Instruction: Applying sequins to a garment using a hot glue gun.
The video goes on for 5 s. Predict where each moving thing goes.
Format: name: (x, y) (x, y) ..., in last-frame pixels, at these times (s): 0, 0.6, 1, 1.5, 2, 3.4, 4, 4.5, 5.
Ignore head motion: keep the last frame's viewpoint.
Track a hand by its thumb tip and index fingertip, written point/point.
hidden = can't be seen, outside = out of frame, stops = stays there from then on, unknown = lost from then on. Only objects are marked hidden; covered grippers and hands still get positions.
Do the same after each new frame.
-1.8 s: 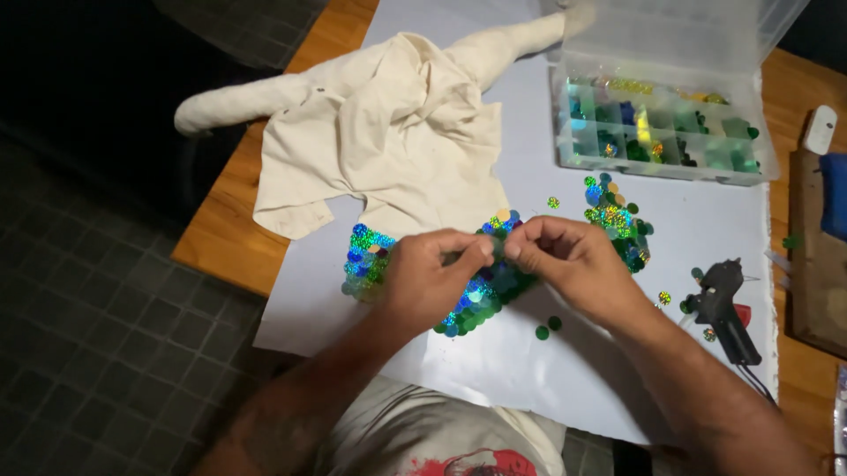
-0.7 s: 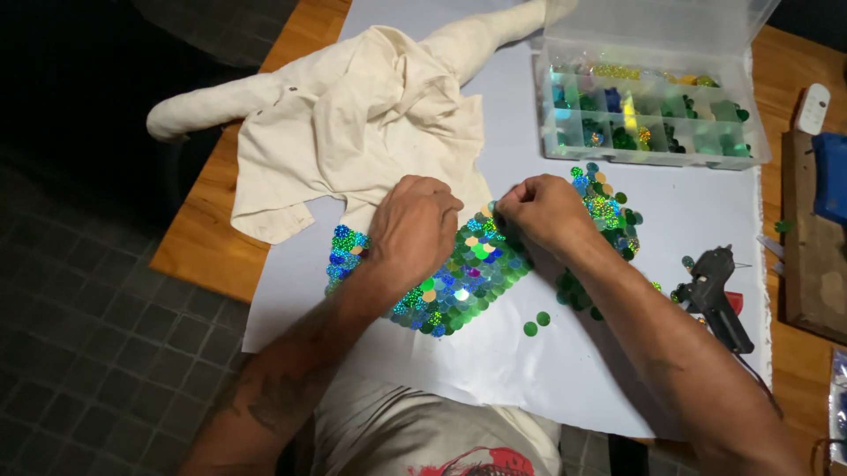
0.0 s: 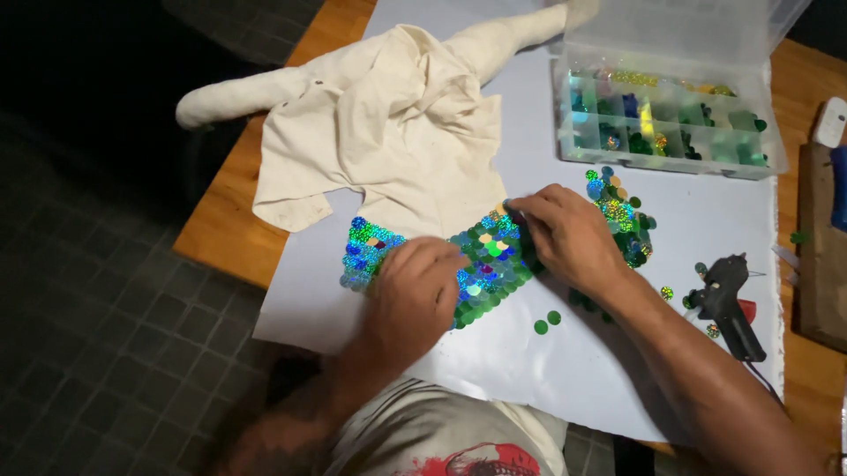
left hand: (446, 269)/(467, 265) (445, 285)/(443, 261) (442, 284)/(440, 262) (444, 285)/(441, 263) (442, 287)/(440, 264) (437, 284)/(437, 268) (438, 284)/(436, 271) (440, 286)/(439, 273) (445, 285)/(435, 264)
right hand: (532, 218)/(511, 205) (538, 229)/(508, 202) (545, 236)/(506, 201) (544, 238)/(508, 201) (544, 232)/(510, 201) (553, 235)/(512, 207) (556, 239)/(514, 204) (525, 242)/(495, 224) (508, 248)/(484, 224)

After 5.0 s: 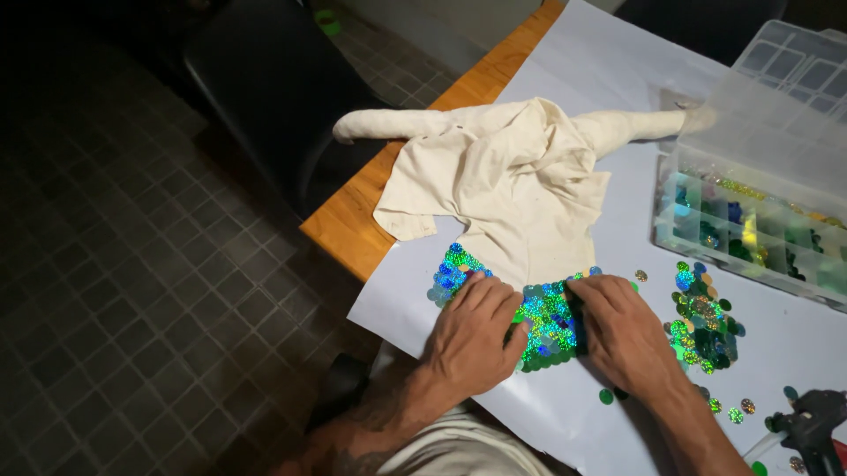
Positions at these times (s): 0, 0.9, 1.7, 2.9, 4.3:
cream garment with sequined hem: (511, 227) (509, 226) (506, 223) (489, 234) (508, 231)
left hand: (528, 323)/(522, 302) (517, 308)/(512, 292) (510, 310)/(504, 284) (469, 263)/(476, 248) (534, 354)/(537, 349)
right hand: (587, 311)/(570, 283) (564, 304)/(565, 285) (550, 315)/(552, 291) (572, 230)/(584, 232) outside/(819, 452)

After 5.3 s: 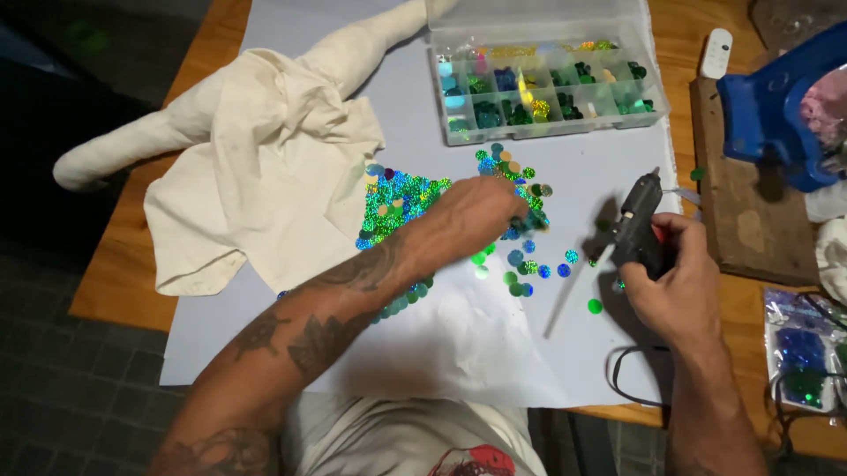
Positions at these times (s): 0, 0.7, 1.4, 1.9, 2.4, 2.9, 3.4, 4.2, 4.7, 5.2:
black hot glue gun: (637, 230) (635, 232) (629, 235) (630, 233) (617, 236) (628, 231) (530, 249) (351, 227) (349, 228) (357, 232)
left hand: (494, 213)/(523, 225) (480, 273)/(480, 240) (536, 275)/(506, 188) (542, 257)/(524, 250) (530, 231)/(526, 252) (527, 291)/(532, 240) (343, 295)/(336, 246) (330, 317)/(313, 247) (321, 300)/(306, 248) (363, 243)/(352, 255)
right hand: (636, 263)/(658, 221) (635, 270)/(653, 225) (634, 272)/(645, 228) (631, 274)/(642, 230) (625, 274)/(634, 230) (620, 259)/(636, 231) (538, 263)/(571, 319) (368, 226)/(403, 270) (368, 225)/(402, 267) (373, 217)/(398, 262)

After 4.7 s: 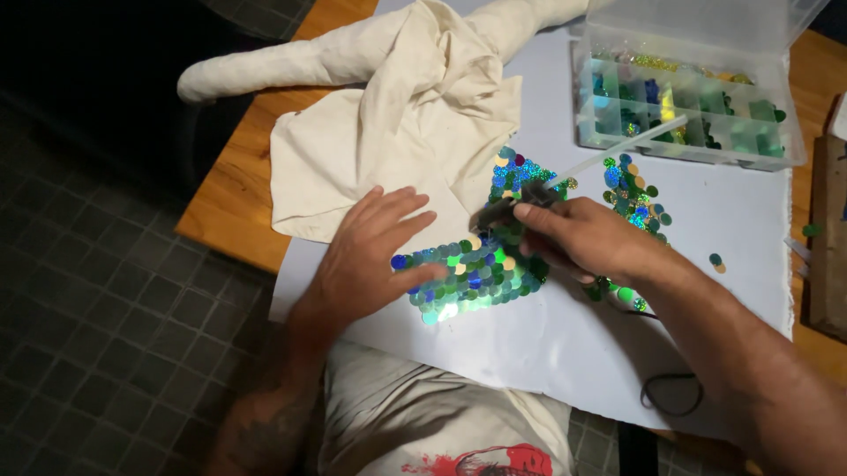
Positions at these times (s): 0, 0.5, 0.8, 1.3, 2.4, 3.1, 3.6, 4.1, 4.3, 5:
black hot glue gun: (521, 209) (536, 215) (536, 216) (524, 217) (521, 219) (571, 207) (614, 225) (617, 229) (619, 231) (627, 231)
green sequin: hidden hidden (437, 219) (423, 231) (418, 234) (460, 231) (464, 229) (468, 226) (476, 229) (476, 230)
left hand: (445, 273)/(435, 217) (519, 227)/(501, 236) (436, 223)/(436, 224) (415, 235)/(416, 232) (412, 237)/(411, 232) (447, 229)/(448, 226) (463, 229)/(471, 234) (458, 224)/(474, 220) (464, 235)/(468, 236) (466, 228)/(465, 232)
right hand: (519, 209)/(531, 258) (534, 202)/(536, 253) (537, 222)/(561, 263) (521, 220)/(553, 264) (523, 226)/(551, 268) (558, 228)/(580, 283) (623, 234)/(583, 265) (625, 239)/(585, 265) (628, 240)/(586, 265) (635, 243)/(593, 267)

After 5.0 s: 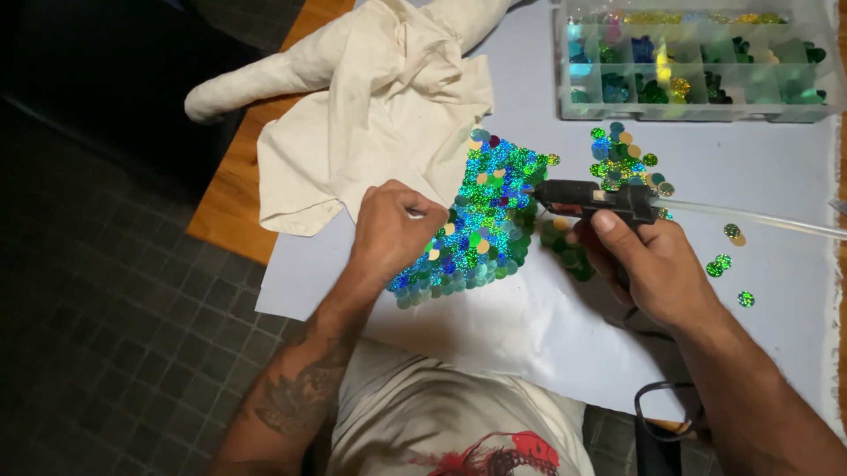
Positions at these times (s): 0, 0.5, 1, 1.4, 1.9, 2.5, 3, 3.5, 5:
black hot glue gun: (600, 201) (602, 202) (602, 204) (598, 205) (593, 206) (589, 209) stops
left hand: (438, 212)/(442, 216) (436, 218)/(426, 225) (418, 207)/(455, 211) (407, 225)/(454, 205) (421, 215)/(451, 211) (441, 206)/(443, 211) (445, 204)/(448, 212) (445, 207)/(444, 220) (411, 232)/(441, 230)
right hand: (604, 213)/(570, 242) (603, 216)/(572, 242) (604, 217)/(577, 250) (600, 217)/(572, 247) (595, 219)/(571, 249) (591, 222)/(572, 256) (587, 222)/(568, 257) (582, 226)/(573, 262) (589, 223)/(579, 263)

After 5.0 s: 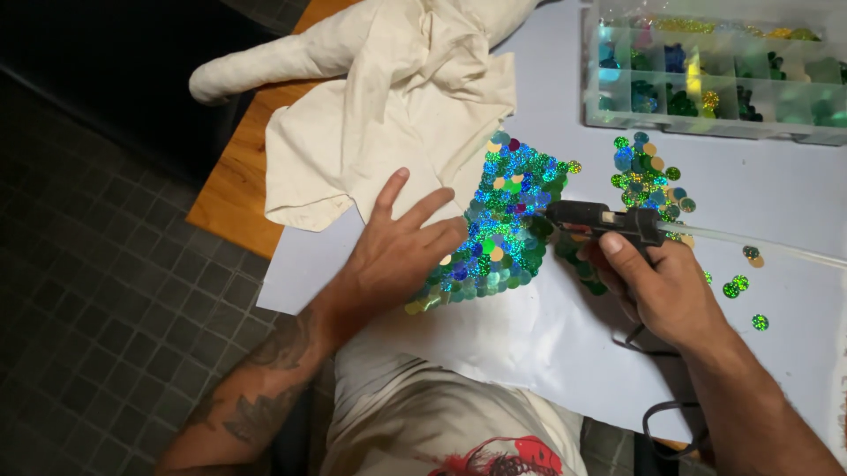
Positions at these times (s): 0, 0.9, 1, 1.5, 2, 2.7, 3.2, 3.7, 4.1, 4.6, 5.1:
black hot glue gun: (607, 221) (747, 186) (759, 183) (750, 184) (666, 197) (834, 178) (795, 185) (771, 182) (621, 214) (499, 208) (488, 202)
left hand: (425, 234)/(457, 234) (526, 256)/(531, 258) (546, 243)/(548, 246) (563, 225)/(563, 227) (470, 201)/(481, 199) (626, 270)/(636, 268) (650, 284)/(643, 290) (623, 338)/(608, 358) (584, 392)/(570, 403) (505, 353)/(498, 357) (409, 226)/(409, 232)
right hand: (611, 236)/(595, 276) (755, 211)/(693, 185) (764, 203)/(687, 193) (750, 207)/(689, 192) (668, 210)/(621, 218) (840, 190)/(757, 177) (801, 187)/(729, 196) (769, 198)/(719, 174) (618, 229)/(632, 284) (500, 217)/(527, 262) (482, 207)/(528, 253)

